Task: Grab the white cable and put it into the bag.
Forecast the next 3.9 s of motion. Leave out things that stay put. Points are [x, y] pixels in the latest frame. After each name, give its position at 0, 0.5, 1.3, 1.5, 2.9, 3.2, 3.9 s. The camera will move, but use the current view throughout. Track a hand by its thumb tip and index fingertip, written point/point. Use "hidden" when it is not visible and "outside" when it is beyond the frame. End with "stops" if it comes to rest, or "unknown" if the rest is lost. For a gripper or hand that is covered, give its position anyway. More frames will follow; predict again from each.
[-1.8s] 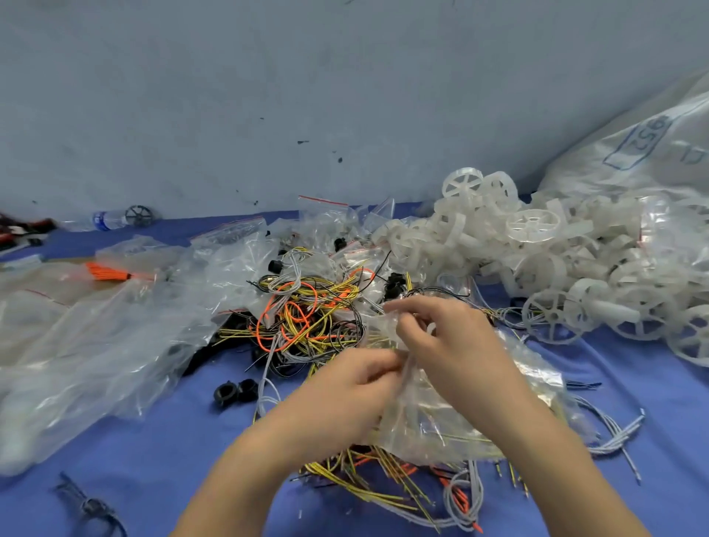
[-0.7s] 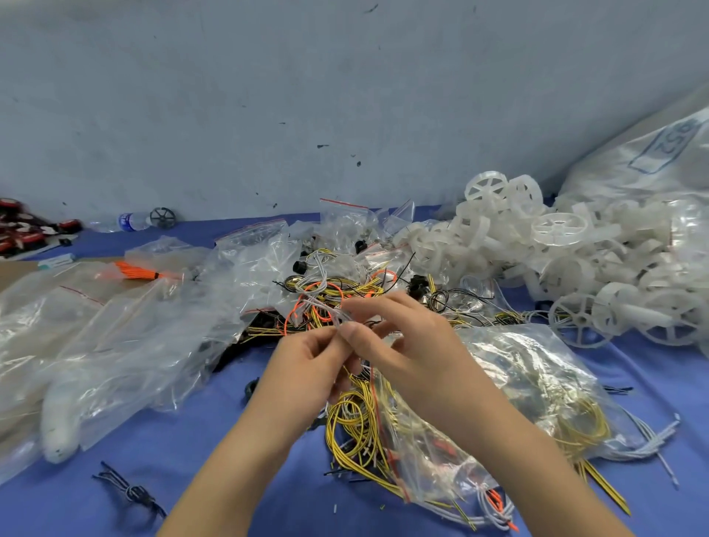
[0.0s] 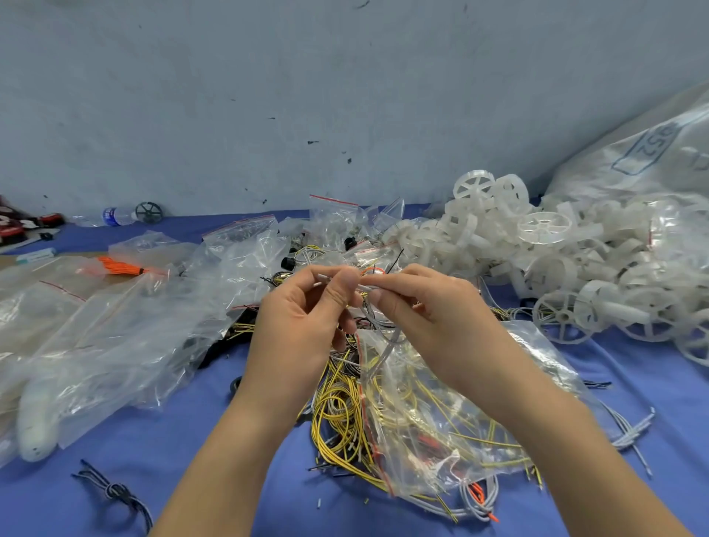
clear zip bag with red seal: [471, 412] [471, 412] [471, 412] [471, 412] [488, 400] [496, 389] [475, 386]
coiled white cable: [374, 312] [345, 301] [326, 337] [325, 355] hidden hidden hidden
left hand: [352, 272]/[360, 280] [314, 284]/[335, 283] [304, 334]/[306, 354] [301, 358]/[300, 380] unknown
right hand: [373, 290]/[356, 275] [351, 275]/[333, 262] [342, 323]/[323, 294] [373, 322]/[393, 329] [418, 335]/[427, 350] [432, 322]/[440, 329] [424, 325]/[429, 336]

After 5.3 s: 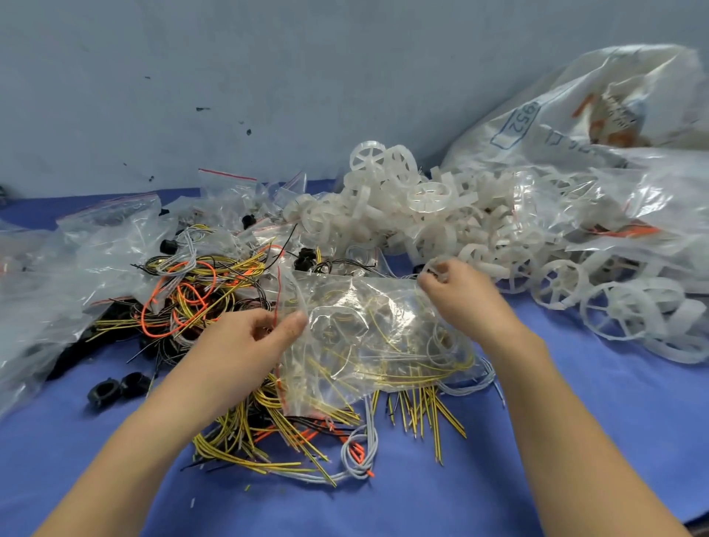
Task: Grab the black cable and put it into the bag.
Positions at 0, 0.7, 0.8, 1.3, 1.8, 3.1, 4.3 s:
clear zip bag with red seal: [374, 341] [418, 315] [417, 319] [418, 316] [423, 318] [425, 322] [401, 327]
coiled white cable: [441, 341] [489, 330] [486, 335] [490, 339] [479, 337] hidden hidden
coiled black cable: hidden hidden hidden [291, 312] [291, 312] [311, 207] [277, 263]
left hand: [302, 308]/[295, 338] [319, 300]/[316, 311] [339, 321]/[332, 337] [382, 406]/[376, 401] [263, 303]/[265, 324] [273, 214]/[288, 192] [294, 295]/[286, 332]
right hand: [423, 273]/[432, 278] [489, 263]/[477, 242] [492, 256]/[478, 239] [479, 234]/[466, 221] [346, 307]/[344, 276] [390, 278]/[366, 276] [306, 263]/[286, 261]

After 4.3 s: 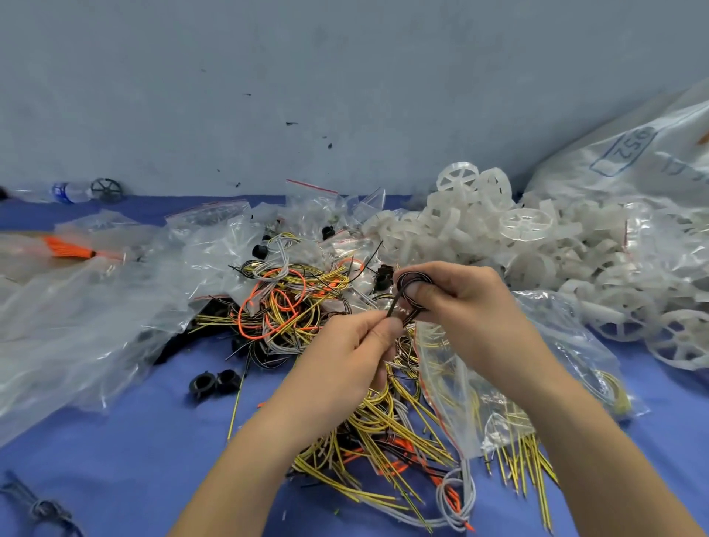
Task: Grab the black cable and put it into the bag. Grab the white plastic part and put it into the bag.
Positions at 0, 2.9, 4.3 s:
clear zip bag with red seal: [521, 371] [507, 382] [511, 378]
left hand: [399, 319]/[389, 357] [463, 267]/[446, 294] [378, 281]/[406, 298]
right hand: [410, 287]/[393, 283] [449, 328]/[455, 341] [423, 322]/[424, 334]

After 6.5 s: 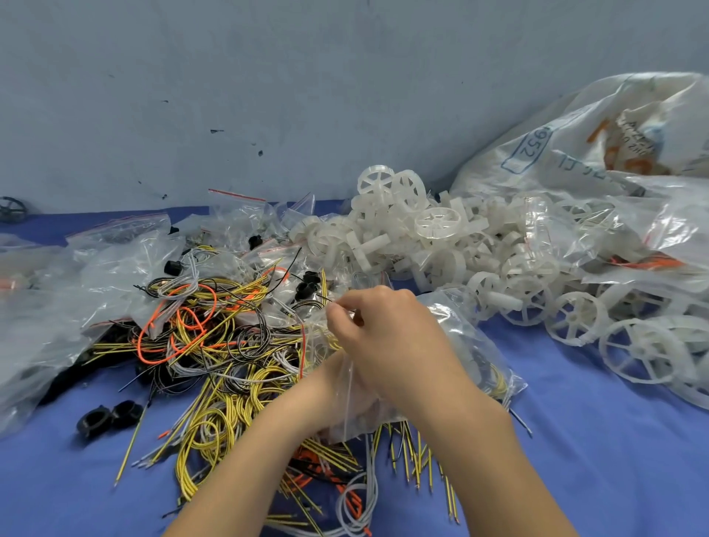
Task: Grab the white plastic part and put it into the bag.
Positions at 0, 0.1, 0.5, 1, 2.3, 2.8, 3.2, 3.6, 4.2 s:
clear zip bag with red seal: [421, 365] [420, 366] [413, 367] [417, 370] [426, 359] [432, 354] [431, 356] [421, 362] [417, 366]
white plastic wheel: hidden hidden [465, 360] [453, 349] [460, 357] [468, 363] [471, 360] [463, 366] [464, 361]
white plastic wheel: hidden hidden hidden hidden [419, 316] [427, 322] [432, 327] [437, 331] [437, 334]
right hand: [331, 301]/[328, 320] [333, 301]/[333, 325] [350, 315]/[366, 341] [356, 321]/[365, 336] [306, 305]/[313, 332] [313, 322]/[324, 348] [331, 305]/[344, 338] [315, 308]/[316, 327] [325, 324]/[326, 337]

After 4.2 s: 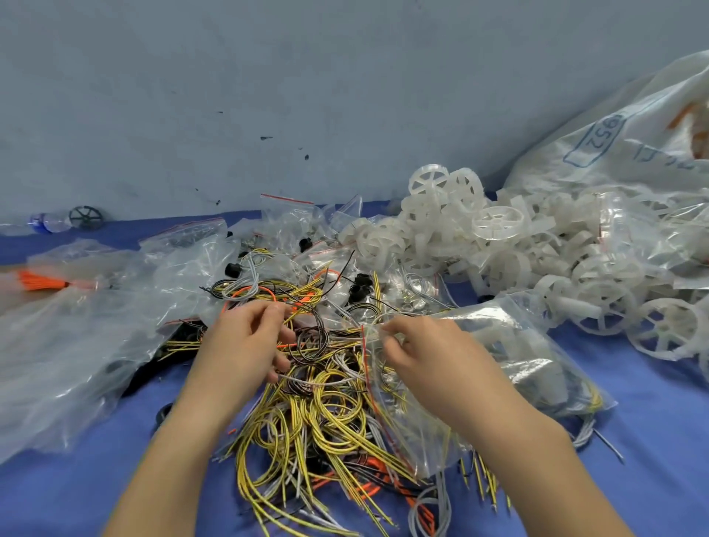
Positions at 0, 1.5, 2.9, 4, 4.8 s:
clear zip bag with red seal: [487, 376] [500, 384] [494, 372] [489, 377] [489, 377]
white plastic wheel: [543, 374] [544, 394] [555, 371] [538, 380] [538, 380]
small clear packet of metal hardware: hidden hidden hidden [332, 326] [287, 333]
left hand: [278, 302]/[298, 311] [406, 385]/[420, 385] [258, 264]/[271, 260] [321, 280]/[318, 257] [297, 321]/[314, 325]
right hand: [387, 329]/[386, 342] [389, 323]/[375, 306] [408, 331]/[387, 313] [332, 308]/[326, 308] [333, 312]/[335, 288]

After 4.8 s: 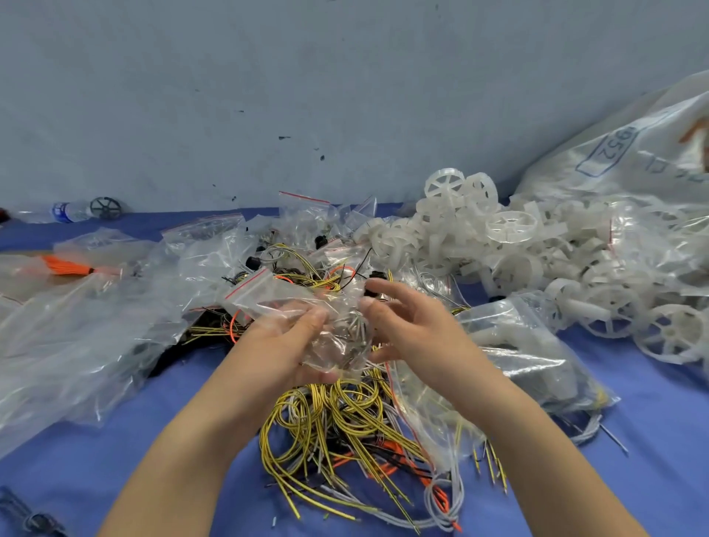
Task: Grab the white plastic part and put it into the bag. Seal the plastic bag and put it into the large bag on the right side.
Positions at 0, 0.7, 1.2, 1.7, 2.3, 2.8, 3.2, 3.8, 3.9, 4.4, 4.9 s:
clear zip bag with red seal: [498, 374] [514, 363] [525, 360] [511, 371] [497, 380] [468, 275] [459, 327] [454, 348] [460, 352] [459, 365] [452, 371]
coiled black cable: hidden hidden hidden hidden hidden hidden [418, 449] [401, 450] [404, 451] [401, 447] [396, 446]
white plastic wheel: [548, 374] [559, 373] [567, 379] hidden hidden [530, 346] [480, 422] [477, 444] [483, 444] [475, 439] [471, 441]
white plastic wheel: [510, 341] [520, 334] [530, 332] hidden hidden hidden hidden hidden hidden hidden hidden
small clear packet of metal hardware: [316, 321] [386, 330] [418, 358] [449, 385] [469, 405] [467, 299] [472, 352] [470, 357] [476, 355] [450, 365] [448, 358]
left hand: [325, 310]/[340, 315] [420, 355]/[453, 356] unknown
right hand: [361, 302]/[360, 281] [407, 323]/[395, 315] [412, 313]/[403, 323] [422, 286]/[404, 290] [395, 306]/[398, 333] [590, 107]/[558, 126] [586, 162]/[552, 197] [566, 161]/[541, 159] [481, 176]/[474, 140] [388, 245]/[390, 229] [405, 237]/[400, 235]

